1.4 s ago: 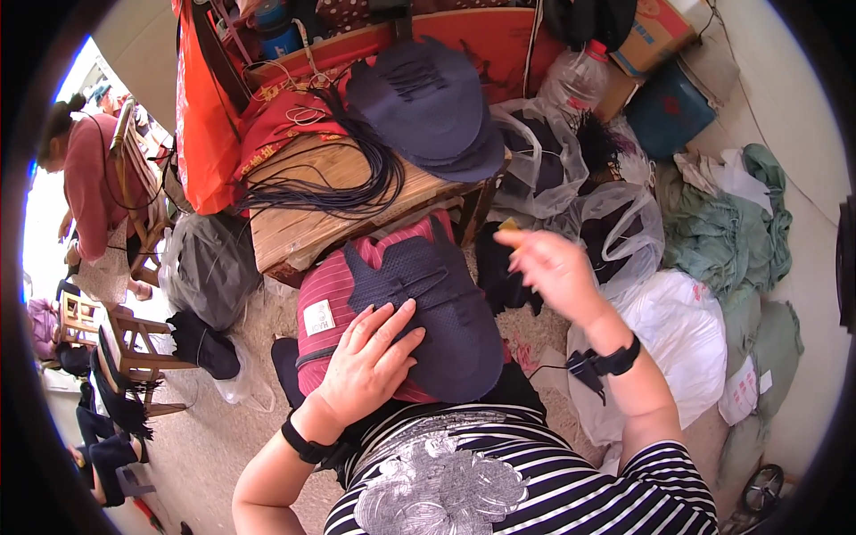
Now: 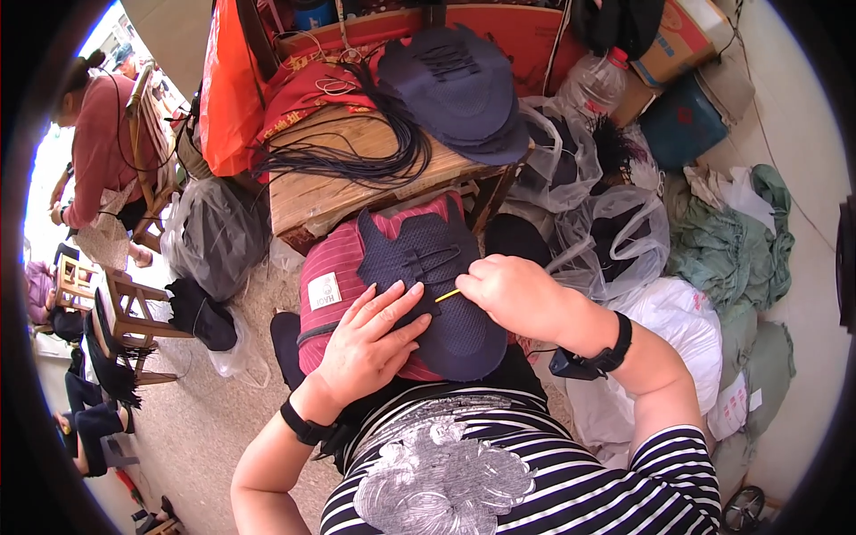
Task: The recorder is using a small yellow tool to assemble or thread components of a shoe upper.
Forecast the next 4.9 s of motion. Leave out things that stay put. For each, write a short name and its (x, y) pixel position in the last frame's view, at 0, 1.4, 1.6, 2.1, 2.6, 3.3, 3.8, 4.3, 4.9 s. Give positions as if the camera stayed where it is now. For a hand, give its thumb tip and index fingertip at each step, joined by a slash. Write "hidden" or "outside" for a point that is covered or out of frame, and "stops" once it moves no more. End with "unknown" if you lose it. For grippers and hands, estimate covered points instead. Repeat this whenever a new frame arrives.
navy knit shoe upper: (431, 292) (442, 300) (439, 300) (434, 303) (433, 300) (438, 293) (430, 299) (434, 297) (438, 264)
small yellow threading tool: (448, 296) (421, 320) (431, 314) (408, 335) (409, 329) hidden hidden (381, 338) hidden
dark shoelace cord: (431, 265) (419, 275) (414, 275) (410, 293) (434, 294) (435, 287) (427, 300) (431, 309) (372, 282)
left hand: (410, 348)/(428, 321) (415, 338)/(400, 340) (424, 329)/(405, 334) (408, 348)/(390, 353) (407, 346)/(390, 348) (423, 332)/(409, 332) (403, 350)/(397, 349) (382, 350)/(383, 341) (266, 300)/(278, 307)
right hand: (477, 300)/(473, 291) (424, 294)/(446, 294) (423, 293)/(447, 293) (418, 307)/(442, 305) (435, 268)/(441, 285) (472, 257)/(478, 269) (466, 272)/(469, 286) (472, 264)/(470, 277) (488, 246)/(489, 257)

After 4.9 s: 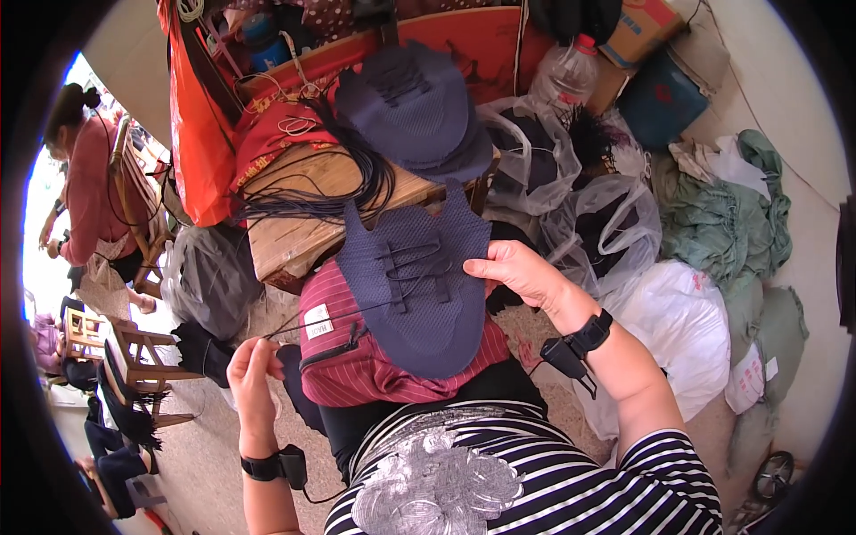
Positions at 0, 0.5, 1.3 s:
navy knit shoe upper: (419, 288) (400, 287) (391, 292)
dark shoelace cord: (358, 312) (339, 318) (335, 310)
left hand: (260, 340)/(274, 345) (235, 353)/(246, 352) (265, 348)/(277, 345)
right hand: (465, 264)/(468, 274) (452, 268)/(461, 247) (431, 292)/(425, 280)

